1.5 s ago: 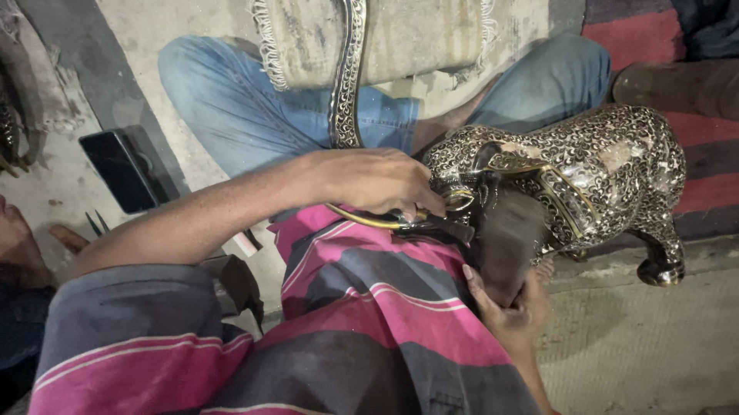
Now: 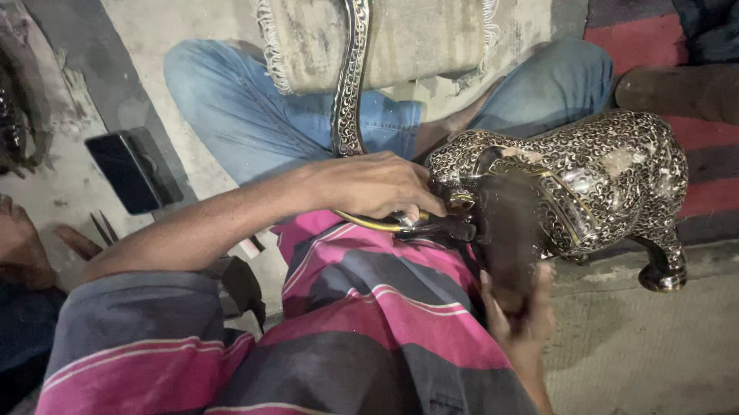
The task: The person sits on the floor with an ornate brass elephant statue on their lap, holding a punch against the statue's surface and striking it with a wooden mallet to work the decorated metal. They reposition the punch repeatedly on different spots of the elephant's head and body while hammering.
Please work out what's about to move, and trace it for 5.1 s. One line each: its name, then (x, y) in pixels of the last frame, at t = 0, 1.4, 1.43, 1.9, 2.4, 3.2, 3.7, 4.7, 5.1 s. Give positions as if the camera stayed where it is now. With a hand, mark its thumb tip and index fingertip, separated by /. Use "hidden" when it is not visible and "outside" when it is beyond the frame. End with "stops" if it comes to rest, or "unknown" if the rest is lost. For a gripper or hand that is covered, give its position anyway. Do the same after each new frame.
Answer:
ornate brass elephant statue: (552, 190) (552, 190) (552, 190) (552, 190) (515, 208) (455, 267) (439, 225) (448, 134) (448, 134)
dark wooden mallet: (508, 244) (475, 224) (483, 216) (680, 225) (683, 122) (665, 236) (620, 198) (356, 7) (260, 62)
small metal punch: (423, 214) hidden hidden (393, 188) (259, 173) (122, 120) (130, 50) (301, 95) (305, 100)
left hand: (414, 217)/(441, 213) (409, 209)/(441, 207) (413, 206)/(442, 201) (403, 207)/(394, 193) (296, 171)/(281, 154) (176, 143)/(169, 103) (168, 47)/(162, 14) (317, 108)/(307, 102) (313, 103)/(301, 95)
right hand: (483, 284)/(537, 261) (505, 277)/(519, 262) (506, 281)/(528, 258) (615, 236)/(636, 225) (584, 226)/(605, 208) (579, 252)/(595, 237) (514, 214)/(537, 194) (468, 58)/outside (366, 40)/outside

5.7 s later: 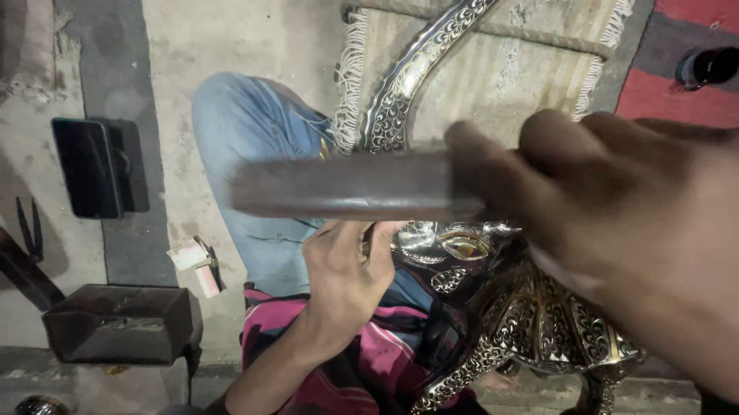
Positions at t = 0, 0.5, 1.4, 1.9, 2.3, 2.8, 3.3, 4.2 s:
dark wooden mallet: (375, 188) (370, 184) (327, 160) (379, 151) (387, 147) (350, 85) (400, 147) (406, 154)
small metal punch: hidden hidden (394, 210) (402, 201) (399, 199) (390, 188) (395, 195) (398, 197)
left hand: (392, 222)/(393, 212) (384, 231)/(394, 220) (398, 217)/(390, 204) (412, 220)/(392, 198) (416, 215)/(399, 204) (414, 212)/(399, 196) (414, 209)/(394, 195) (403, 209)/(390, 201)
right hand: (530, 222)/(488, 141) (509, 191)/(471, 119) (482, 195)/(448, 104) (519, 190)/(471, 115) (515, 170)/(469, 99) (501, 143)/(479, 71) (508, 133)/(469, 106) (508, 128)/(460, 85)

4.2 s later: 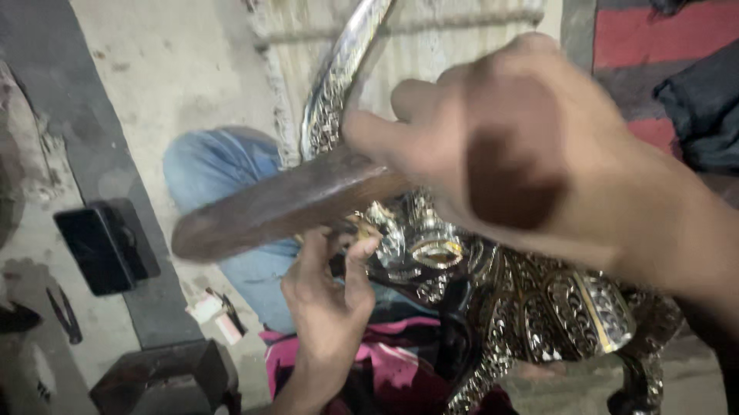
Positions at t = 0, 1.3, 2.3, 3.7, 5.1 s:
dark wooden mallet: (306, 202) (266, 191) (238, 126) (289, 198) (309, 122)
small metal punch: (352, 225) (329, 228) (343, 217) (348, 220) (350, 205)
left hand: (360, 236)/(345, 231) (368, 244)/(350, 235) (378, 239)/(354, 228) (369, 237)/(355, 238) (380, 231)/(361, 221)
right hand: (409, 147)/(340, 120) (369, 167)/(297, 128) (371, 153)/(320, 74) (391, 169)/(317, 110) (482, 103)/(394, 88)

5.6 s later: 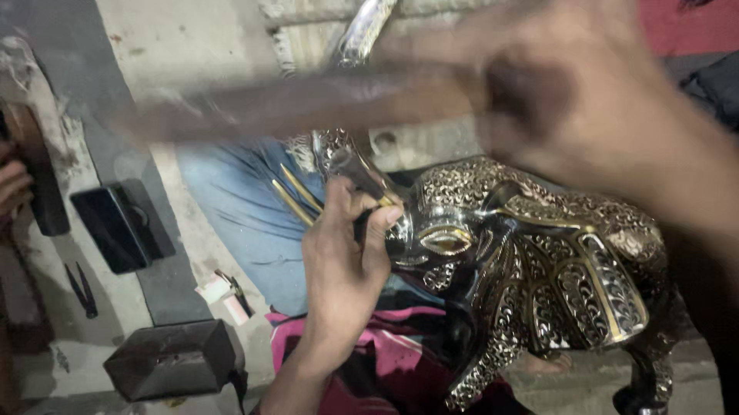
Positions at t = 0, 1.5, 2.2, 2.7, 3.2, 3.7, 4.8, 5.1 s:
dark wooden mallet: (323, 104) (355, 127) (313, 89) (334, 134) (345, 131) (332, 118) (350, 93) (337, 77)
small metal punch: (364, 179) (370, 184) (360, 179) (366, 181) (369, 180) (367, 179) (370, 160) (370, 162)
left hand: (390, 202)/(370, 187) (393, 207)/(369, 181) (392, 199)/(367, 187) (387, 196)/(358, 179) (385, 200)/(363, 186) (391, 203)/(367, 188) (398, 189)/(373, 174) (389, 191)/(370, 167)
right hand: (477, 98)/(385, 55) (515, 125)/(445, 78) (493, 117)/(445, 108) (495, 122)/(412, 66) (491, 100)/(381, 41) (499, 115)/(417, 63) (492, 108)/(421, 42) (522, 106)/(441, 69)

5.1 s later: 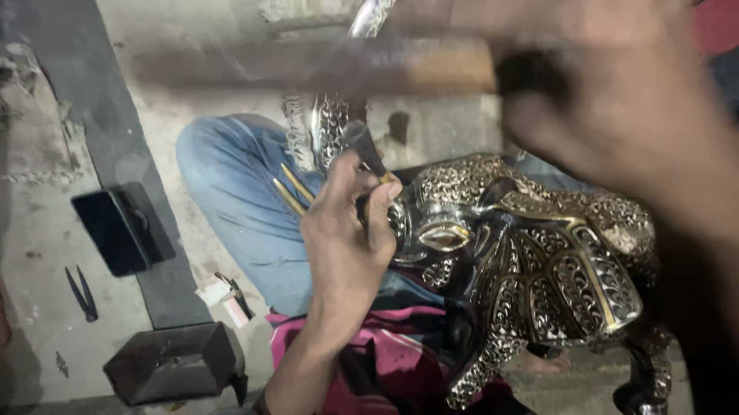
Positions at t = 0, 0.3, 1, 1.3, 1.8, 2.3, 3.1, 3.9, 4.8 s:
dark wooden mallet: (335, 67) (361, 105) (355, 107) (329, 52) (537, 52) (273, 144) (266, 165) (310, 197) (364, 197)
small metal punch: (367, 152) (373, 160) (377, 161) (368, 155) (350, 189) (350, 198) (367, 208) hidden hidden
left hand: (387, 181)/(368, 157) (385, 183)/(373, 164) (387, 184)/(380, 165) (392, 184)/(372, 173) (377, 207)/(364, 192) (376, 208)/(359, 201) (371, 212)/(355, 198) (365, 217)/(364, 208) (369, 214)/(364, 203)
right hand: (515, 94)/(435, 57) (516, 79)/(440, 38) (498, 77)/(429, 41) (492, 54)/outside (520, 133)/(520, 82) (488, 127)/(415, 69) (470, 159)/(380, 121) (403, 166)/(308, 126) (456, 176)/(386, 115)

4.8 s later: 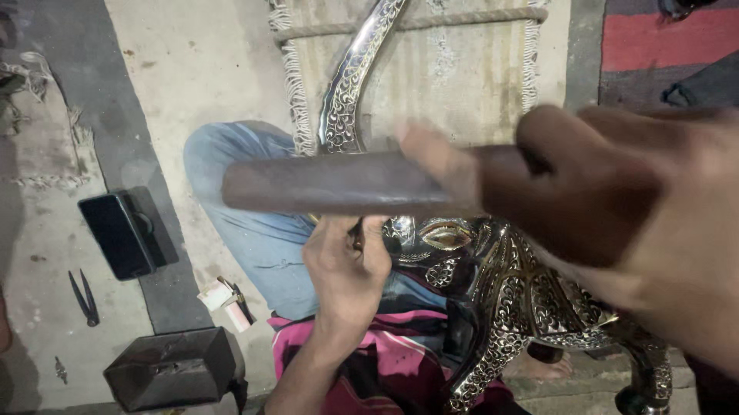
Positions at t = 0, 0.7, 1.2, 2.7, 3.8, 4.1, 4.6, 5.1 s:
dark wooden mallet: (375, 182) (337, 91) (374, 169) (390, 127) (328, 123) (321, 138) (341, 152) (341, 156)
small metal punch: hidden (378, 191) (385, 208) (364, 190) (362, 184) (365, 188) (376, 196) (377, 198)
left hand: (376, 209)/(371, 198) (389, 213)/(382, 200) (386, 214)/(380, 210) (388, 213)/(368, 214) (386, 208)/(363, 194) (386, 207)/(362, 188) (386, 210)/(370, 197) (382, 210)/(368, 201)
right hand: (464, 163)/(398, 101) (546, 192)/(514, 66) (531, 200)/(453, 128) (551, 183)/(492, 107) (466, 145)/(406, 102) (444, 150)/(377, 96) (486, 153)/(425, 121) (478, 167)/(411, 115)

